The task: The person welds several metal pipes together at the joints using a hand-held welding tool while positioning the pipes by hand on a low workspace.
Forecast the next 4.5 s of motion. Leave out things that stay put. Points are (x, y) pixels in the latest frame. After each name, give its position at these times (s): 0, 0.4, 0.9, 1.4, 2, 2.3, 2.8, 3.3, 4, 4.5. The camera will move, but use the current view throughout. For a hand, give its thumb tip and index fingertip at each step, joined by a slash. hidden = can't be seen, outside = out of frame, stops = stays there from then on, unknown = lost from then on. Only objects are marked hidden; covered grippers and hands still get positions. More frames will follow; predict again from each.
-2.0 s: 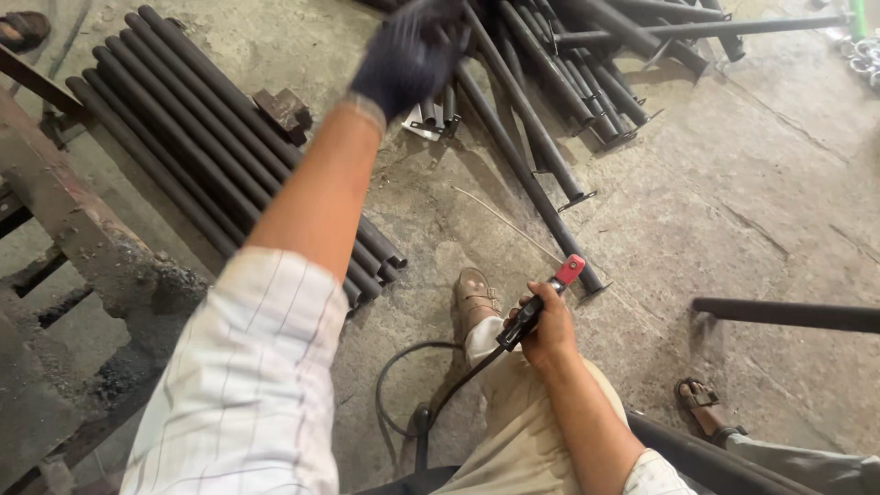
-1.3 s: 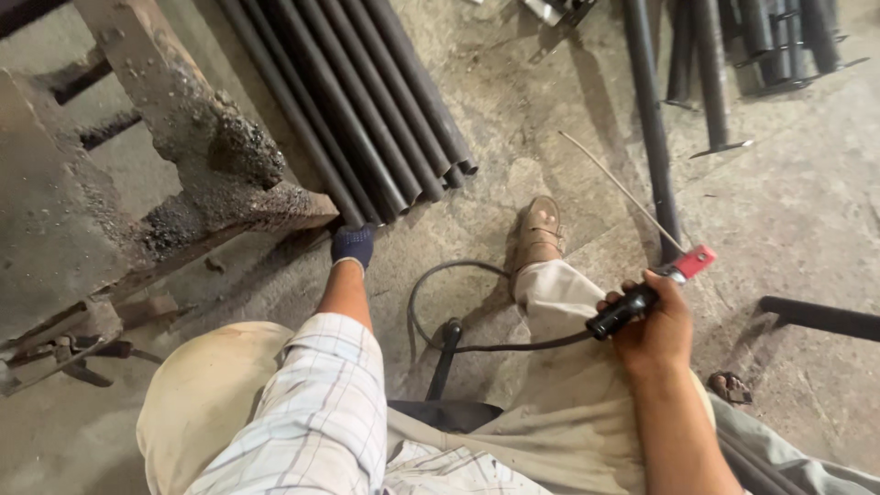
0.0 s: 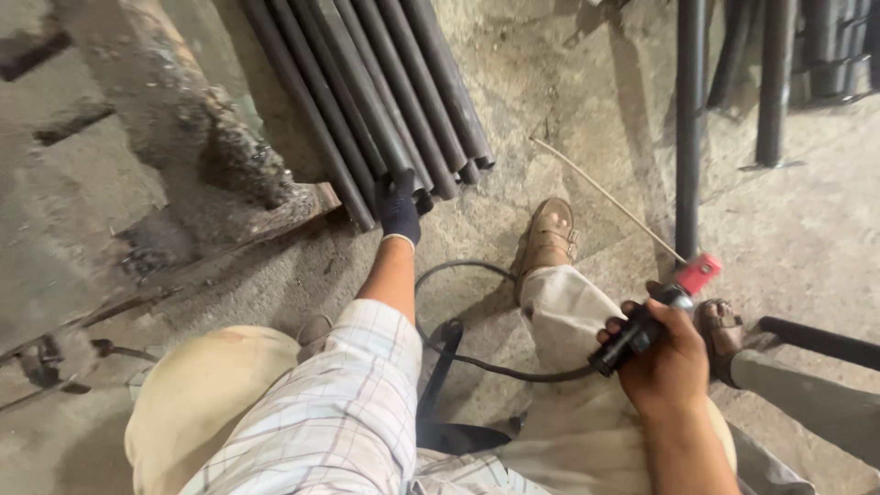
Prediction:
red and black welding electrode holder: (657, 315) (644, 316) (651, 276) (673, 299) (659, 299) (648, 293) (651, 307) (655, 324) (638, 323) (645, 334)
dark steel pipe: (357, 83) outside (208, 218) (163, 103) (39, 109) (151, 162) (210, 213) (261, 260) (286, 261) (287, 254)
left hand: (405, 167)/(405, 165) outside/(349, 0) (373, 304)/(352, 237) (432, 320)/(392, 261) (347, 260)/(293, 198) (324, 233)/(288, 183) (311, 241)/(234, 182) (299, 265)/(222, 204) (260, 252)/(255, 198) (247, 246)/(260, 195)
right hand: (657, 304)/(652, 293) (641, 298)/(638, 295) (638, 259)/(648, 256) (655, 290)/(673, 270) (641, 282)/(653, 273) (624, 279)/(634, 271) (624, 301)/(641, 284) (575, 346)/(683, 296) (558, 358)/(681, 293) (566, 365)/(689, 308)

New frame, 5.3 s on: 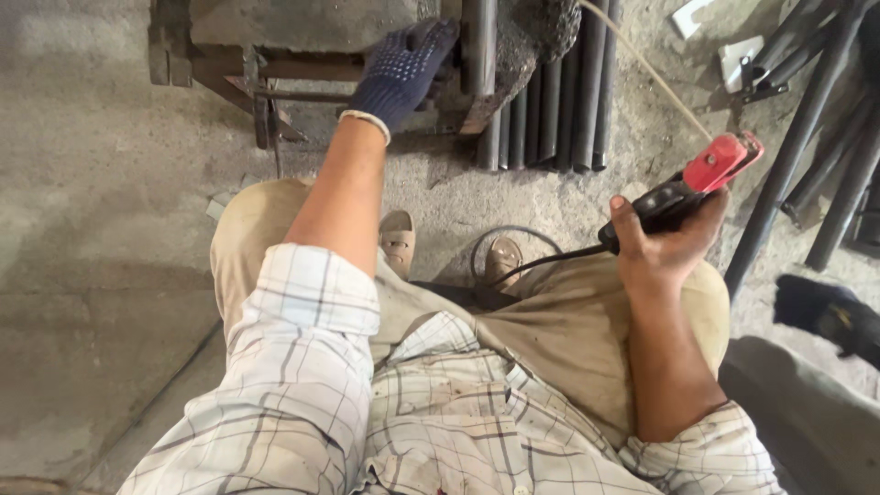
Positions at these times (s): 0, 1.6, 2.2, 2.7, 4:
red and black welding electrode holder: (681, 194) (674, 178) (685, 185) (686, 185) (617, 226)
flat metal bracket plate: hidden hidden outside (475, 169) (471, 83)
right hand: (617, 201)/(694, 177) (625, 179)/(679, 159) (631, 184)/(689, 171) (630, 187)/(688, 169) (551, 247)/(613, 196)

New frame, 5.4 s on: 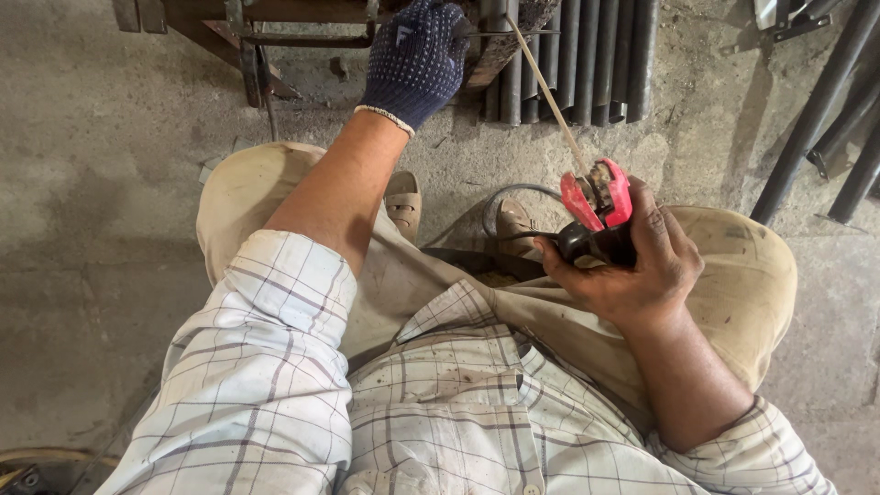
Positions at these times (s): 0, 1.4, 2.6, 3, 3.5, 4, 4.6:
red and black welding electrode holder: (601, 220) (601, 226) (602, 218) (600, 219) (624, 218) (717, 183) (775, 41)
flat metal bracket plate: (512, 33) (502, 32) hidden hidden hidden (519, 54) (519, 54)
left hand: (464, 34)/(457, 24) (456, 30)/(455, 23) (460, 36)/(457, 22) (463, 35)/(460, 24) (461, 31)/(457, 23) (458, 54)/(448, 19) outside
right hand: (543, 237)/(627, 175) (544, 248)/(628, 184) (547, 238)/(623, 166) (541, 244)/(621, 173) (561, 236)/(630, 181) (645, 211)/(752, 158) (683, 140)/(820, 9)

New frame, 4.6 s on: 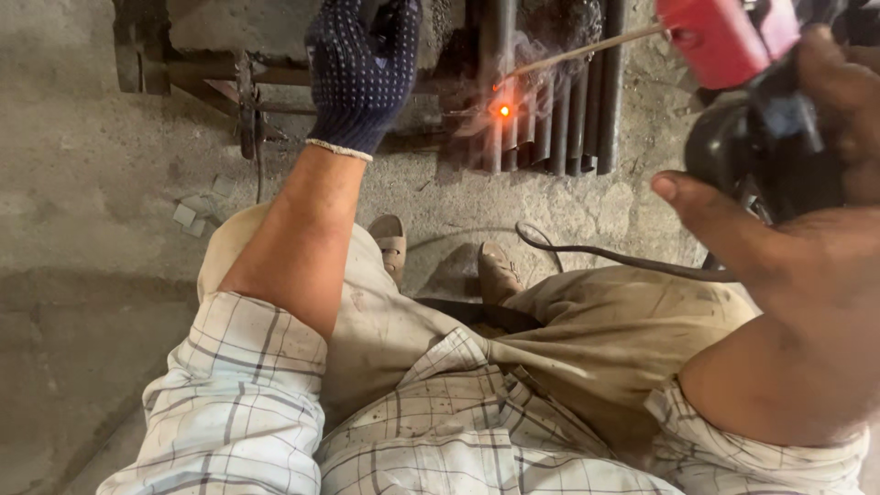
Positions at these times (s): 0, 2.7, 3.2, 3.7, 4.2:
red and black welding electrode holder: (756, 103) (790, 92) (789, 88) (776, 92) (778, 98)
right hand: (673, 188)/(796, 78) (707, 156)/(729, 152) (720, 140)/(780, 74) (694, 133)/(740, 71) (695, 136)/(736, 92)

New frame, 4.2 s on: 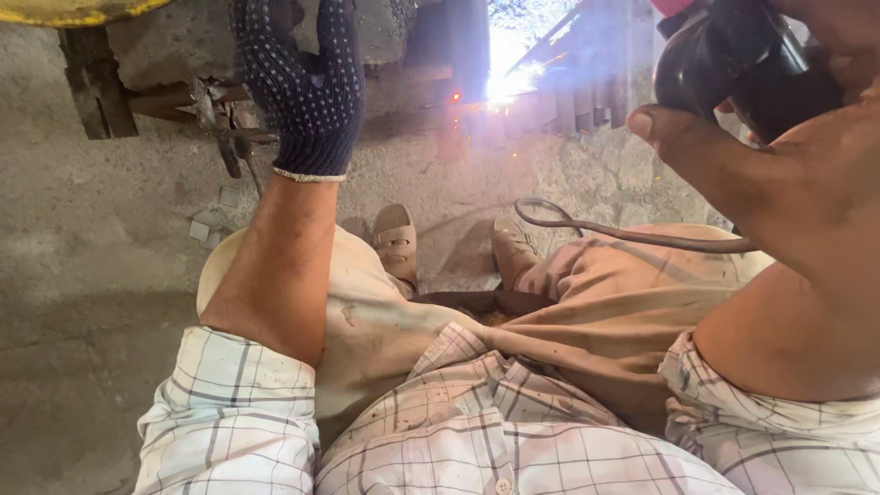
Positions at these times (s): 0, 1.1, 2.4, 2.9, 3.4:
red and black welding electrode holder: (736, 62) (779, 47) (604, 225) (604, 222) (616, 220)
right hand: (649, 117)/(684, 62) (695, 117)/(736, 82) (560, 255)/(605, 189) (563, 251)/(602, 179) (566, 247)/(622, 176)

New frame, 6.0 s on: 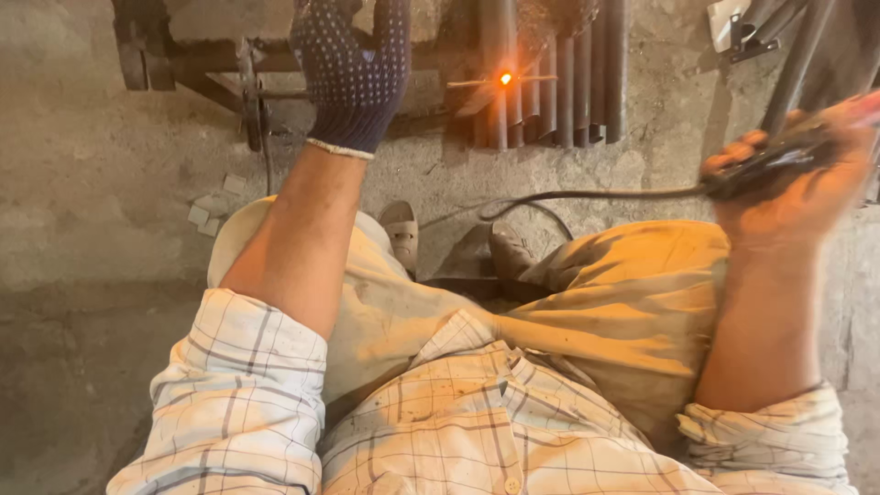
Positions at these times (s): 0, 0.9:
red and black welding electrode holder: (791, 151) (761, 124)
right hand: (849, 127)/(796, 119) (802, 122)/(750, 120)

